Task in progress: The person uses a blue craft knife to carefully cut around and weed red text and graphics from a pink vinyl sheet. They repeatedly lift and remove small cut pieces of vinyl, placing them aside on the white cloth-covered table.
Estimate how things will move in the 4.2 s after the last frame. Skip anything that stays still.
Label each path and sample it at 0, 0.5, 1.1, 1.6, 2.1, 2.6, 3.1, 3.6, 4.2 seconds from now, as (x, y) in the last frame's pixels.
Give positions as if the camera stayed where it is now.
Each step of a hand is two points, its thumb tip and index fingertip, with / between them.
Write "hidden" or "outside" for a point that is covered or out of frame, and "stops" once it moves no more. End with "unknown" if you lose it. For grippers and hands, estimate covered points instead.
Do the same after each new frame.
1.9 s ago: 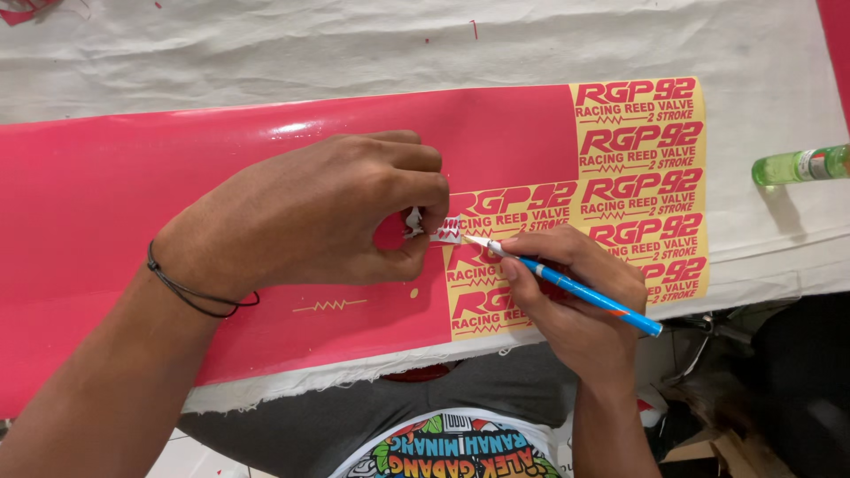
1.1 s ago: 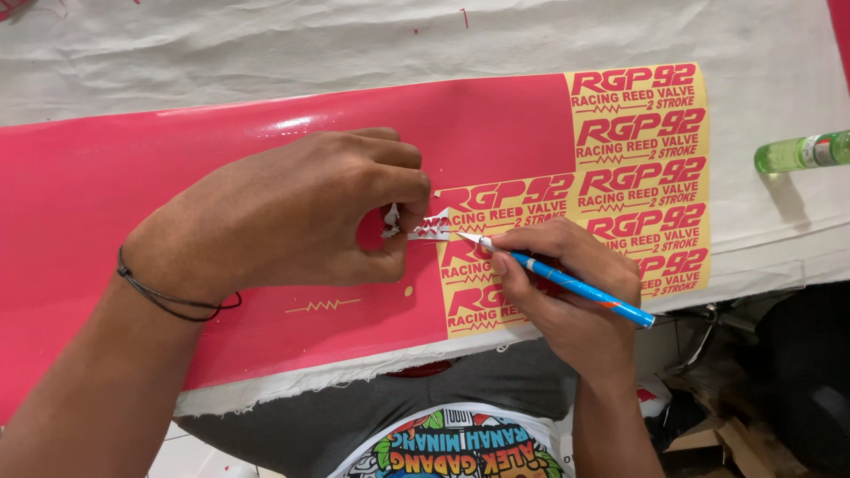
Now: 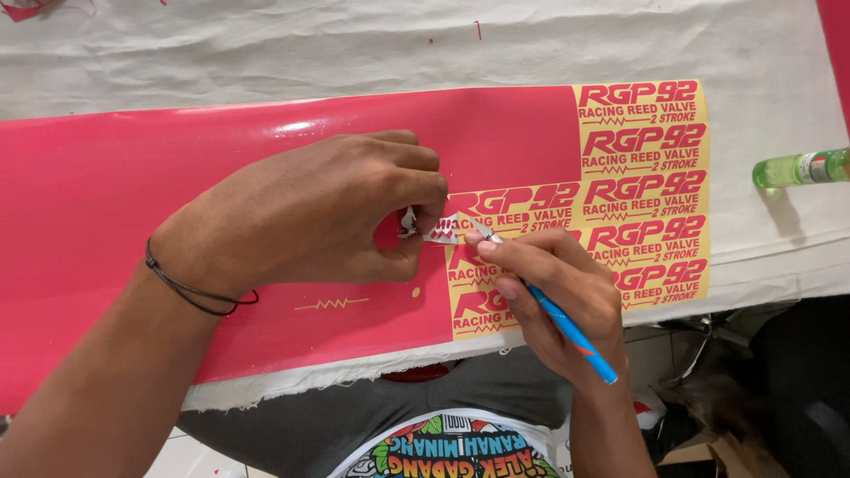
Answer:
blue craft knife: (546, 303) (526, 301) (534, 294) (528, 299) (523, 297) (533, 298) (568, 300) (522, 298) (799, 233)
crumpled pink and silver vinyl strip: (430, 227) (417, 223) (411, 221) (412, 222) (405, 220) (399, 215) (407, 194) (415, 156) outside
left hand: (399, 240)/(394, 241) (386, 235)/(383, 236) (376, 230)/(374, 233) (386, 235)/(380, 236) (378, 231)/(372, 232) (373, 227)/(370, 230) (385, 180)/(390, 199) (393, 118)/(402, 142) outside/(350, 27)
right hand: (500, 277)/(487, 245) (485, 270)/(473, 240) (495, 269)/(478, 238) (492, 274)/(468, 244) (489, 266)/(465, 241) (496, 272)/(472, 239) (535, 280)/(503, 231) (482, 282)/(463, 237) (781, 151)/(739, 135)

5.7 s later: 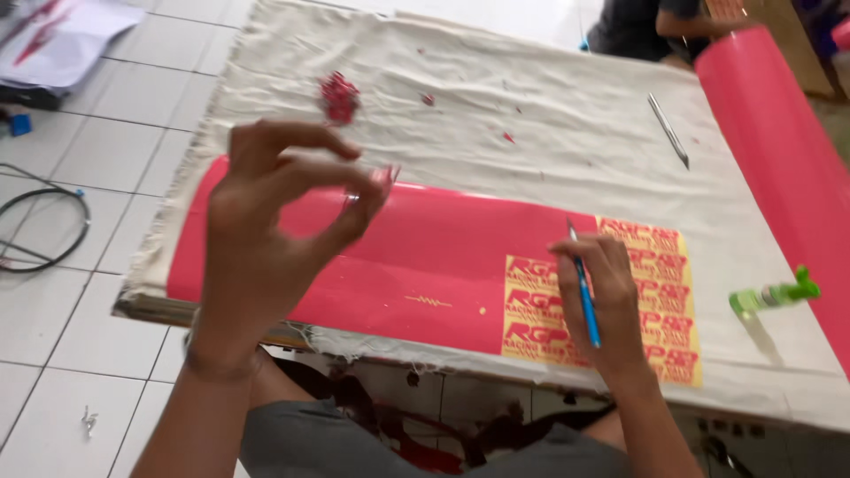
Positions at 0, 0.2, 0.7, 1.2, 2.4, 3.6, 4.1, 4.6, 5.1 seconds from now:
blue craft knife: (583, 284) (592, 318) (594, 328) (592, 331) (575, 243) (824, 362) outside outside (846, 365)
small green flip-top bottle: (772, 296) (772, 296) (772, 296) (772, 296) (772, 296) (772, 296) (817, 303) (830, 323) (774, 306)
crumpled pink and silver vinyl strip: (377, 183) (346, 54) (352, 73) (345, 67) hidden hidden hidden hidden hidden
left hand: (387, 193)/(370, 184) (347, 38)/(355, 39) (349, 67)/(348, 57) (337, 62)/(338, 58) (481, 281)/(481, 264) (539, 244)/(558, 231) (535, 223)/(543, 217) (534, 220)/(540, 217) (527, 205)/(529, 205)
right hand: (566, 257)/(553, 251) (573, 292)/(563, 281) (575, 300)/(565, 289) (573, 302)/(565, 289) (567, 222)/(566, 223) (818, 319)/outside (823, 291)/outside outside (822, 309)/outside

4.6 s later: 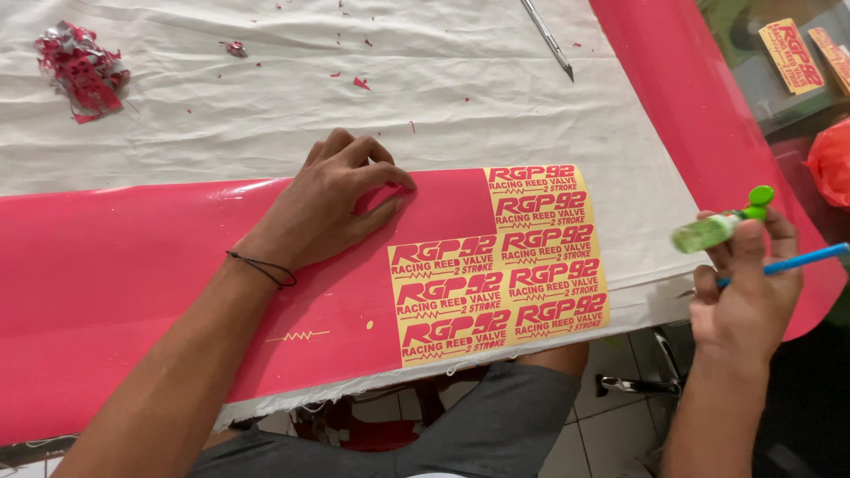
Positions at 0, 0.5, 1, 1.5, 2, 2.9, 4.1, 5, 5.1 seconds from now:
blue craft knife: (764, 271) (738, 280) (494, 234) (493, 238) (465, 292) (455, 293) (459, 216) (492, 292) (461, 297)
small green flip-top bottle: (719, 228) (670, 231) stops
left hand: (406, 200)/(411, 193) (394, 181)/(397, 181) (392, 186)/(398, 178) (391, 186)/(396, 179) (390, 187)/(396, 179) (371, 172)/(391, 169) (365, 175)/(393, 173) stops
right hand: (755, 219)/(761, 212) (712, 225)/(792, 212) (493, 217)/(467, 181) (495, 223)/(468, 181) (457, 265)/(421, 233) (448, 270)/(413, 238) (465, 203)/(439, 162) (486, 269)/(462, 231) (457, 271)/(428, 237)

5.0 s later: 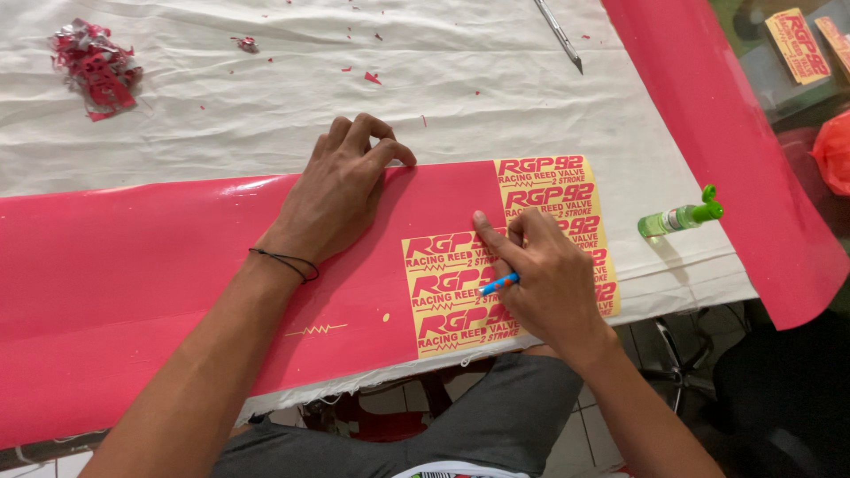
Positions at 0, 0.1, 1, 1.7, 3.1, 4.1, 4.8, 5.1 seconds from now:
blue craft knife: (505, 281) (474, 288) (450, 283) (447, 232) (613, 257) (574, 231) (566, 229) (566, 227)
left hand: (380, 168)/(406, 165) (379, 168)/(409, 166) (377, 165)/(409, 167) (369, 162)/(405, 160) (516, 259)/(502, 167) (491, 195)/(489, 174) stops
right hand: (498, 260)/(474, 222) (470, 262)/(441, 228) (449, 255)/(418, 225) (452, 219)/(424, 181) (609, 218)/(559, 212) (535, 208)/(529, 207) (529, 211)/(524, 204) (527, 208)/(522, 206)

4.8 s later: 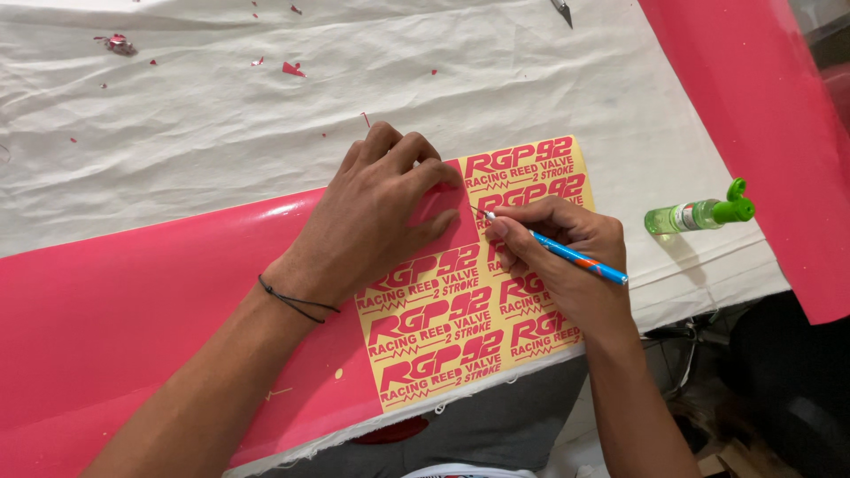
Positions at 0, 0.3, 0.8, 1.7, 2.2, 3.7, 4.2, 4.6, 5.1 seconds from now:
blue craft knife: (550, 246) (550, 243) (548, 242) (548, 246) (559, 254) (545, 284) (546, 286) (559, 286) (538, 255)
small pink and silver vinyl strip: hidden hidden hidden (472, 210) (465, 221) (457, 238) (449, 234) (441, 234) (442, 239)
left hand: (452, 211)/(451, 186) (453, 210)/(452, 187) (457, 207)/(455, 186) (468, 203)/(464, 201) (455, 221)/(455, 214) (457, 225)/(448, 219) (448, 221)/(439, 219) (438, 216)/(436, 218) (441, 230)/(437, 225)
right hand: (502, 226)/(497, 214) (499, 222)/(495, 217) (499, 221)/(497, 215) (494, 229)/(493, 215) (503, 229)/(506, 226) (495, 258)/(497, 255) (496, 258)/(495, 252) (508, 248)/(506, 238) (489, 229)/(486, 223)

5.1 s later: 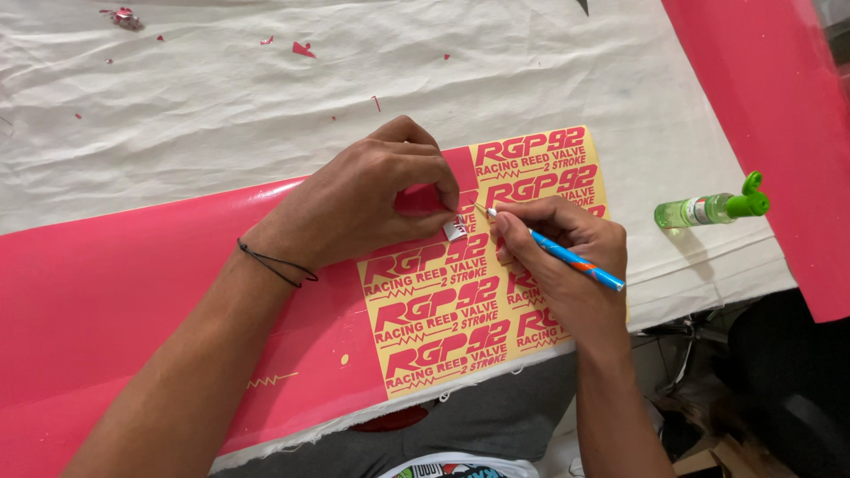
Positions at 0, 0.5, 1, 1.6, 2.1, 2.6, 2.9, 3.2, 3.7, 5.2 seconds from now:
blue craft knife: (550, 247) (545, 264) (565, 266) (544, 273) (542, 276) (542, 281) (534, 280) (534, 281) (532, 281) (520, 289)
small pink and silver vinyl strip: (454, 228) (454, 231) (446, 233) (444, 233) (430, 219) (420, 231) (417, 230) (415, 233) (416, 234) (416, 224)
left hand: (453, 220)/(449, 214) (446, 223)/(437, 215) (437, 231)/(438, 218) (444, 221)/(433, 229) (426, 219)/(427, 217) (414, 241)/(420, 227) (411, 239)/(426, 235) (405, 241)/(425, 239) (412, 237)/(415, 239) (421, 235)/(416, 224)
right hand: (501, 219)/(498, 213) (491, 245)/(489, 230) (513, 233)/(516, 230) (493, 245)/(490, 233) (492, 248)/(492, 235) (491, 255)/(492, 241) (482, 259)/(481, 246) (480, 260)/(480, 246) (478, 261)/(474, 245) (470, 274)/(467, 254)

